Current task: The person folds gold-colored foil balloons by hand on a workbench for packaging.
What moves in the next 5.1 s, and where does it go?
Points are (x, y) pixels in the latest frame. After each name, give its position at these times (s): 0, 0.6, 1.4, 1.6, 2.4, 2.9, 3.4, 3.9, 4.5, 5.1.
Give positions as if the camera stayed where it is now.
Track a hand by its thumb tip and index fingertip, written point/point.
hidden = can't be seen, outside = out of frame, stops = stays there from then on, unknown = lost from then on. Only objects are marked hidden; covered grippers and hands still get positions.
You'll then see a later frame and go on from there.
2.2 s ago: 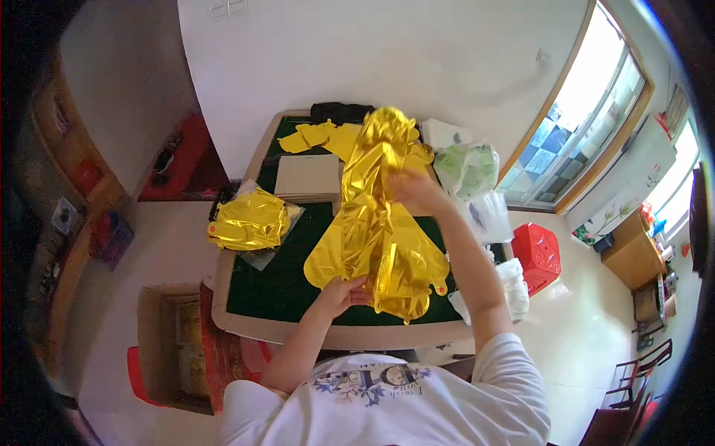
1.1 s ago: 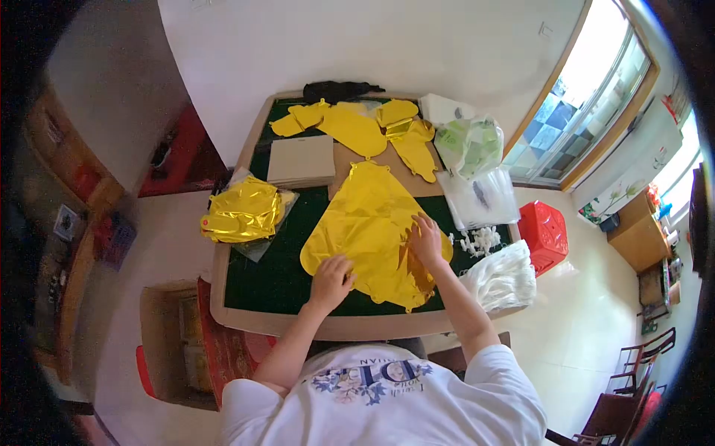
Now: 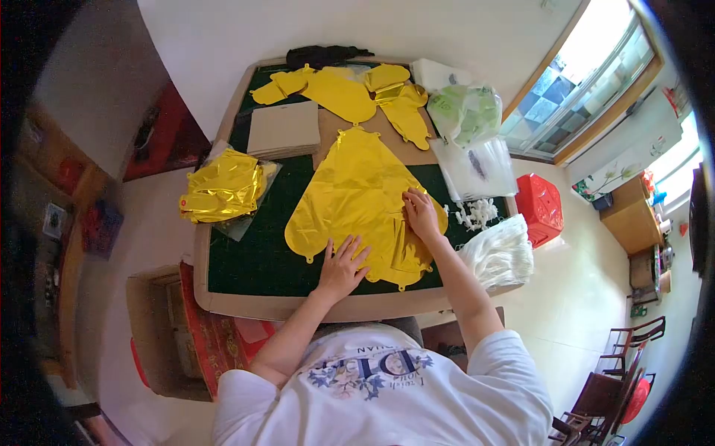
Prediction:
left hand: (367, 268)/(367, 248) (325, 229)/(322, 218) (333, 229)/(329, 214) (345, 222)/(345, 207) (346, 226)/(346, 210) (334, 216)/(329, 201) (346, 232)/(347, 218) (356, 235)/(354, 219) stops
right hand: (407, 201)/(406, 194) (355, 192)/(356, 175) (356, 192)/(355, 175) (355, 192)/(354, 176) (407, 189)/(417, 184) (405, 191)/(416, 184) (406, 191)/(415, 184) (407, 189)/(416, 184) (427, 267)/(437, 255) (419, 265)/(434, 252)

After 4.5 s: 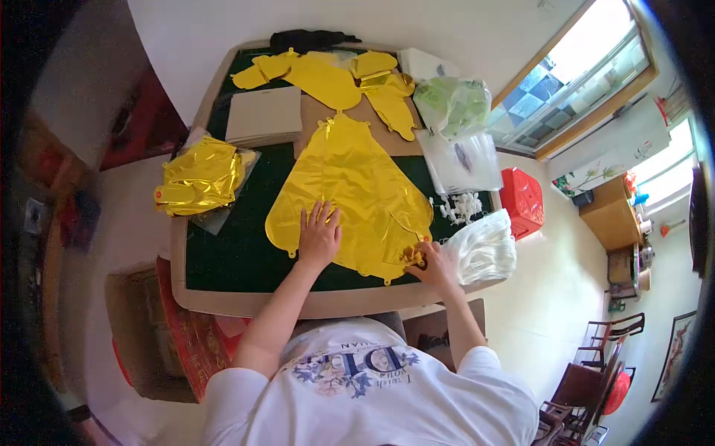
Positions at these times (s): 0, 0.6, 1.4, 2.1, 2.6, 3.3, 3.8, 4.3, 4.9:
right hand: (411, 262)/(422, 249) (403, 260)/(419, 246) (432, 248)/(443, 232) (400, 261)/(400, 255) (395, 194)/(395, 185) (348, 219)/(347, 199) (367, 192)/(374, 178) (362, 185)/(372, 179) (363, 163)/(371, 159)

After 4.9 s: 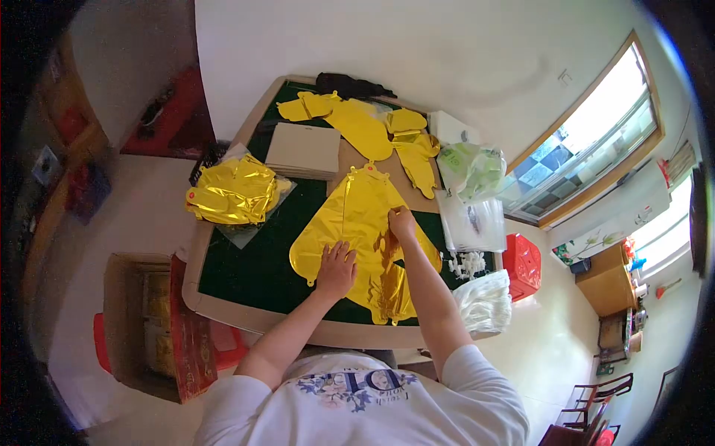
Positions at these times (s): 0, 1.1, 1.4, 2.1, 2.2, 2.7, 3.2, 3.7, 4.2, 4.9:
right hand: (387, 212)/(394, 210) (390, 203)/(393, 207) (387, 217)/(394, 215) (384, 227)/(390, 228) (384, 224)/(389, 225) (388, 216)/(394, 218) (389, 217)/(395, 216) (412, 232)/(423, 233) (406, 223)/(406, 221) (390, 234)/(388, 223)

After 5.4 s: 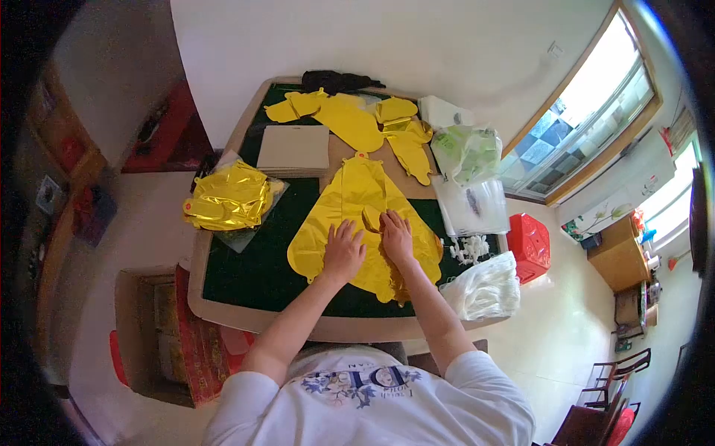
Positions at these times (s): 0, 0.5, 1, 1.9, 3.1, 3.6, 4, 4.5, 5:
right hand: (387, 226)/(385, 215) (386, 224)/(388, 210) (384, 219)/(385, 206) (419, 252)/(426, 249) (388, 268)/(385, 256) (379, 250)/(380, 244) (397, 254)/(395, 242) (383, 270)/(380, 253) (385, 270)/(385, 251)

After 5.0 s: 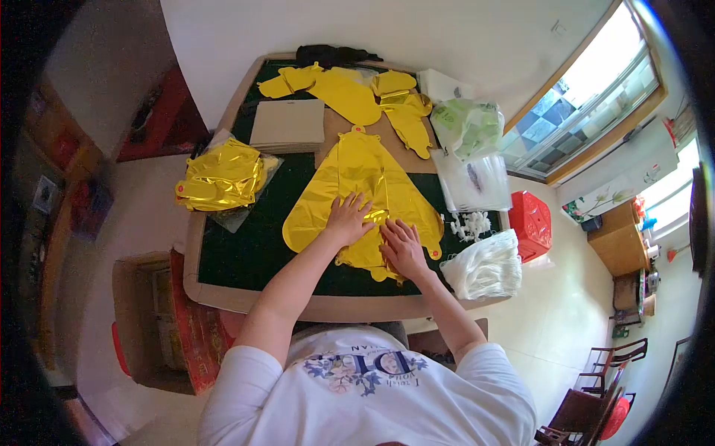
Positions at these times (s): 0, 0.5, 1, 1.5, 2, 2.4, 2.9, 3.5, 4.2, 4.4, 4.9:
right hand: (384, 247)/(384, 227) (411, 246)/(422, 238) (407, 251)/(404, 236) (381, 252)/(378, 235) (376, 259)/(376, 238) (379, 269)/(377, 250) (386, 247)/(385, 229) (383, 241)/(387, 221) (428, 234)/(434, 222) (431, 218)/(438, 211) (410, 193)/(411, 182)

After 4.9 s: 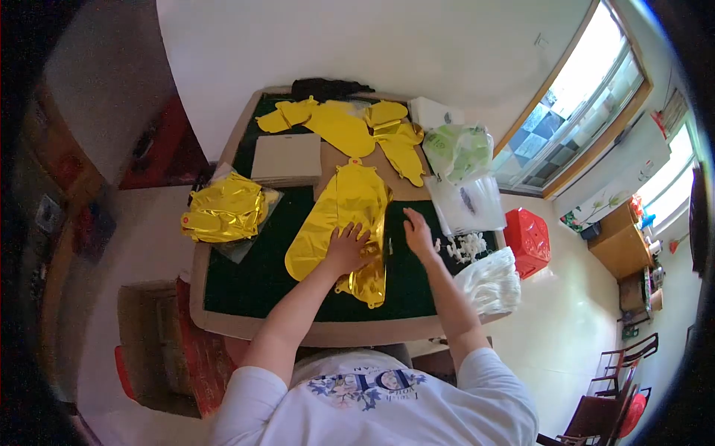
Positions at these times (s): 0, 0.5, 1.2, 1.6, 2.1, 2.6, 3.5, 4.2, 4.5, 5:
left hand: (373, 259)/(368, 232) (362, 255)/(359, 226) (362, 265)/(364, 234) (362, 264)/(364, 232) (360, 245)/(364, 228) (363, 265)/(365, 245) (354, 249)/(343, 243) (340, 241)/(330, 226) (340, 242)/(334, 228) (374, 273)/(375, 253)
right hand: (405, 220)/(406, 209) (376, 223)/(379, 206) (370, 211)/(375, 195) (371, 210)/(375, 195) (370, 212)/(375, 196) (377, 204)/(377, 195) stops

